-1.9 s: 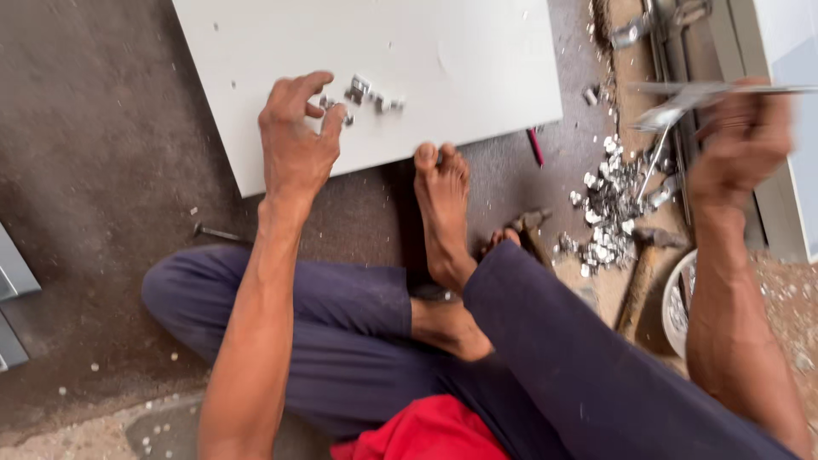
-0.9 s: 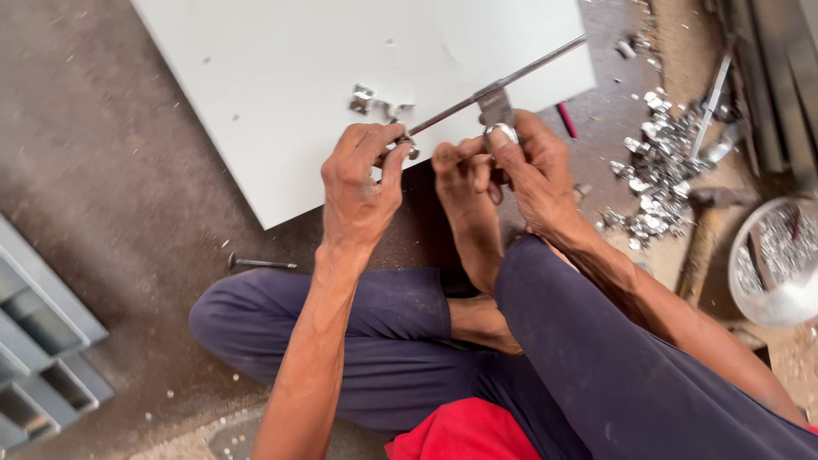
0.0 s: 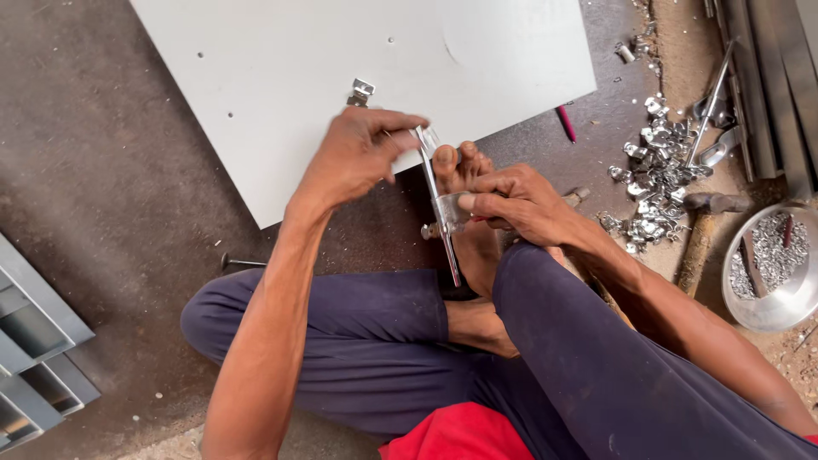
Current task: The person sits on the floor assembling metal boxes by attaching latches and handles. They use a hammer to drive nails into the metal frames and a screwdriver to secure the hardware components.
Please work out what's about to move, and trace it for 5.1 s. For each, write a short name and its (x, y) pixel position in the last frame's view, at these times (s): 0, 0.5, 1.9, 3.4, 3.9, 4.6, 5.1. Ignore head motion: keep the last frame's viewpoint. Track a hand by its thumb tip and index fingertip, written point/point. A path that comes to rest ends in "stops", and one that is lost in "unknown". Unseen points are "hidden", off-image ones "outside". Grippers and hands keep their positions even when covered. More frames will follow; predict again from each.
steel latch bolt with hasp: (442, 211) (448, 76) (410, 122) (411, 126) (413, 123) stops
steel bolt guide bracket: (436, 230) (418, 88) (416, 143) (413, 150) (418, 146) stops
steel bolt guide bracket: (426, 137) (467, 38) (405, 93) (390, 66) (391, 61) stops
small steel latch staple plate: (362, 92) (422, 127) (445, 117) stops
pink marker pen: (565, 123) (565, 123) hidden (570, 124) (522, 135) (446, 142) (420, 150)
left hand: (420, 144)/(423, 122) (425, 138)/(413, 113) (403, 91)/(379, 79) (412, 143)/(374, 38) (413, 134)/(383, 43) (420, 131)/(385, 49) (419, 130)/(387, 45)
right hand: (468, 199)/(472, 214) (482, 110)/(455, 96) (457, 135)/(426, 111) (580, 122)/(594, 113) (510, 145)/(515, 127) (443, 148)/(439, 135) (426, 157)/(413, 144)

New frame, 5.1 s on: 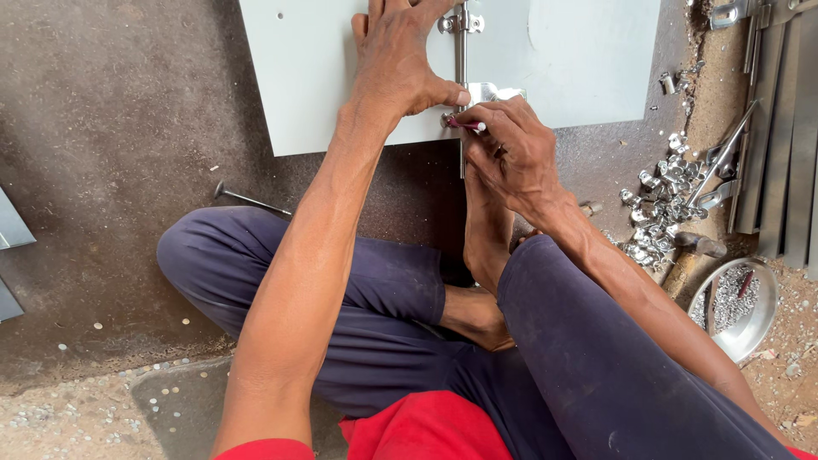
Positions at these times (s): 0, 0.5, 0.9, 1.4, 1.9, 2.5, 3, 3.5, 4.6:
steel latch bolt with hasp: (463, 93) (465, 92) (463, 95) (463, 93) (467, 95) (470, 97) (470, 104) (472, 102) (441, 235)
steel bolt guide bracket: (458, 121) (461, 119) (460, 119) (459, 118) (463, 120) (463, 120) hidden hidden (403, 195)
small steel latch staple plate: (504, 103) (504, 103) (504, 103) (504, 103) (504, 103) (504, 103) (500, 104) (599, 137) (599, 137)
pink marker pen: (468, 125) (511, 12) (497, 13) (463, 18) (539, 112) (529, 118) (518, 123) (558, 118) hidden
left hand: (462, 106)/(459, 6) (463, 110)/(461, 2) (460, 107)/(462, 1) (457, 109)/(457, 3) (465, 102)/(454, 9) (487, 119)/(485, 90) (493, 125)/(494, 99) (489, 121)/(485, 82) (341, 94)/(358, 96)
right hand: (471, 134)/(464, 117) (513, 15)/(508, 6) (493, 17)/(490, 8) (462, 26)/(459, 9) (549, 109)/(535, 109) (529, 120)/(532, 105) (518, 128)/(520, 114) (541, 132)/(543, 113) (648, 85)/(639, 102)

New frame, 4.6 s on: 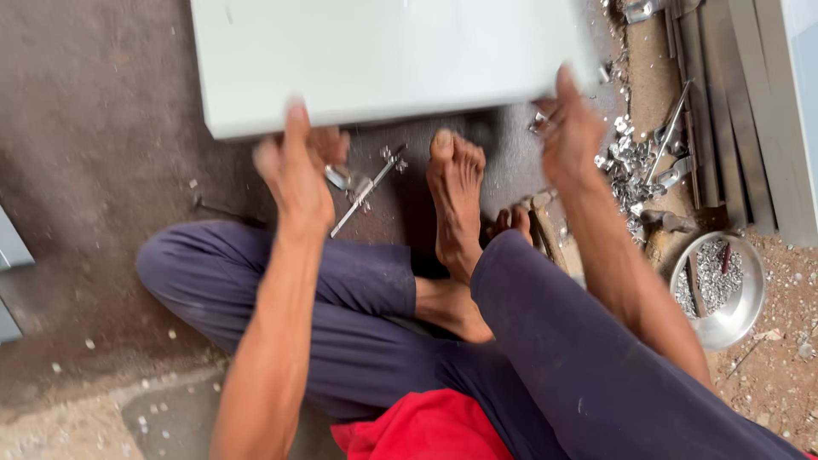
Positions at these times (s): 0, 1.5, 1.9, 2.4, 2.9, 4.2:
grey sheet-metal door panel: (390, 51) (406, 79) stops
flat-headed steel punch: (227, 212) (378, 100) (409, 100) (401, 100) (428, 95) (459, 78)
wooden-handled hammer: (550, 239) (562, 216) (535, 148) (556, 156) (553, 138) (523, 130)
left hand: (289, 100)/(310, 105) (387, 119)/(389, 112) (418, 112)/(416, 101) (416, 113)/(418, 99) (430, 103)/(441, 99) (464, 88)/(466, 76)
right hand: (575, 75)/(573, 93) (435, 164)/(437, 130) (573, 236)/(568, 201) (566, 217)/(565, 183) (579, 217)/(581, 188) (564, 199)/(560, 198)

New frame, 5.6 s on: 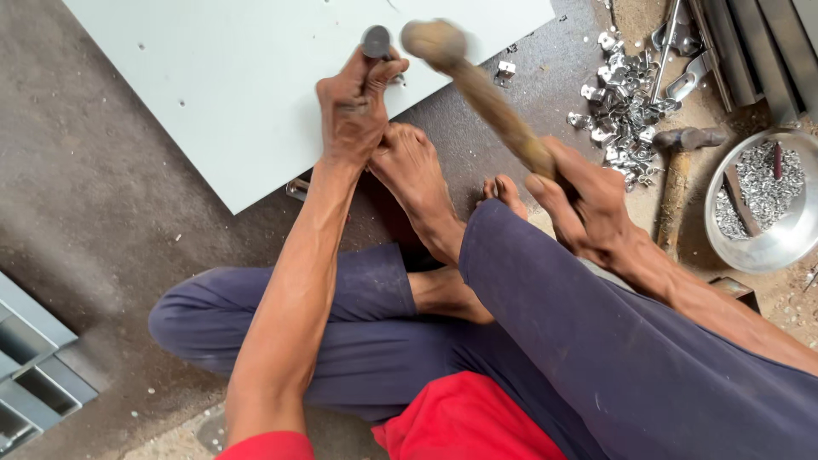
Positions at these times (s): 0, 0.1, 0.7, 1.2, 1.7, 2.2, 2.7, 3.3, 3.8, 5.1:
steel latch bolt with hasp: (298, 188) (298, 188) (298, 188) (298, 188) (298, 188) (298, 188) (298, 188) (298, 188) (320, 192) (196, 222)
flat-headed steel punch: (377, 51) (396, 63) (169, 168) (278, 30) (277, 28) (309, 7) (312, 8) (355, 224) stops
wooden-handled hammer: (496, 109) (508, 121) outside (409, 64) (413, 53) (447, 26) (469, 44) (512, 158) stops
left hand: (403, 74)/(402, 62) (406, 75)/(403, 62) (196, 150)/(197, 133) (312, 38)/(303, 18) (311, 38)/(302, 15) (342, 22)/outside (346, 22)/(347, 6) (320, 202)/(326, 190) (344, 209)/(302, 177) (352, 164)/(349, 142)
right hand: (538, 179)/(535, 157) (531, 179)/(527, 156) (542, 41)/(567, 39) (453, 123)/(452, 97) (466, 122)/(470, 114) (485, 111)/(489, 111) (479, 121)/(484, 126) (537, 136)/(546, 112) (583, 52)/(583, 35) (361, 157)/(360, 144)

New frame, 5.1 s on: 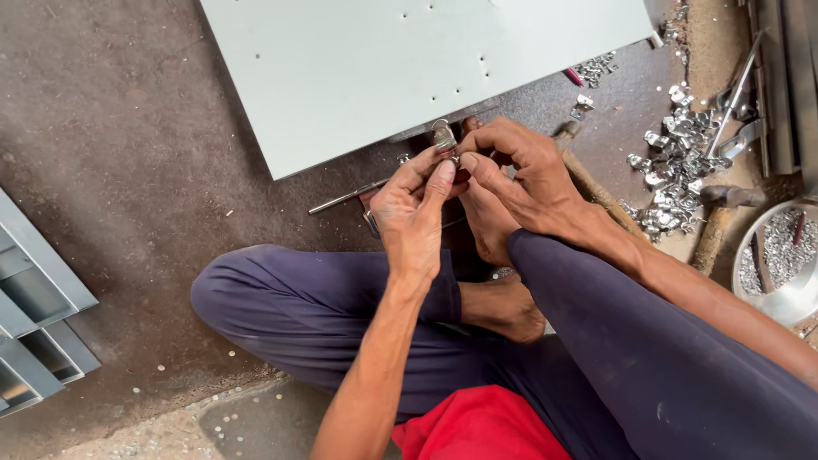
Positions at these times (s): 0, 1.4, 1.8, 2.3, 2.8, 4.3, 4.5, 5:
grey sheet-metal door panel: (422, 57) (422, 57) outside outside outside (335, 52) (337, 70) (337, 74)
steel bolt guide bracket: (445, 138) (449, 92) (440, 90) hidden hidden hidden hidden hidden
wooden-handled hammer: (594, 188) (594, 188) (594, 188) (594, 188) hidden (596, 176) (528, 128) (667, 87)
left hand: (448, 168)/(446, 146) (431, 91)/(431, 89) (387, 155)/(381, 154) (510, 78)/(524, 49) (385, 48)/(400, 50) (392, 112)/(384, 102) (394, 110)/(381, 98) (392, 114)/(375, 98)
right hand: (466, 164)/(464, 151) (472, 81)/(476, 66) (447, 140)/(440, 87) outside (454, 72)/(453, 54) (612, 212)/(622, 204) (556, 191)/(552, 183) (427, 167)/(422, 154)

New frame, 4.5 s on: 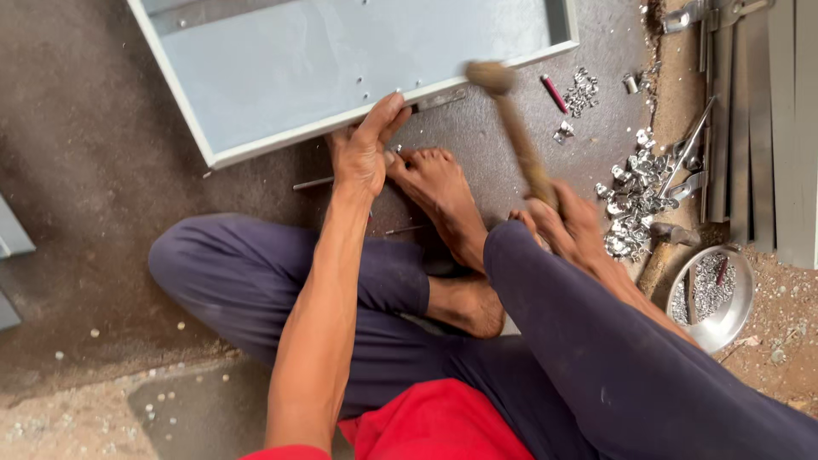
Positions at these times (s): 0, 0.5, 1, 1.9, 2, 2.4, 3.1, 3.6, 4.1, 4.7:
grey sheet-metal door panel: (358, 51) (357, 56) (360, 20) (417, 18) (424, 17) (427, 27) outside outside stops
small steel latch staple plate: (564, 132) (564, 132) (564, 132) (564, 132) (564, 132) (564, 132) (564, 132) (570, 133) (524, 131) (525, 133)
wooden-handled hammer: (520, 143) (645, 124) (478, 97) (553, 30) (527, 89) (519, 105) (557, 141) (570, 164) stops
left hand: (396, 105)/(383, 92) (394, 108)/(378, 90) (388, 108)/(365, 83) (435, 94)/(414, 77) (429, 96)/(402, 70) (422, 106)/(385, 76) (422, 97)/(389, 70) (563, 137)/(576, 135) (526, 139)/(522, 123) (517, 145)/(517, 142)
right hand: (535, 206)/(530, 199) (419, 165)/(416, 152) (511, 156)/(516, 171) (540, 101)/(544, 110) (539, 151)/(534, 161) (540, 177)/(536, 192) (548, 195)/(549, 212) (588, 131)/(593, 124) (599, 109)/(601, 102) (543, 145)/(544, 139)

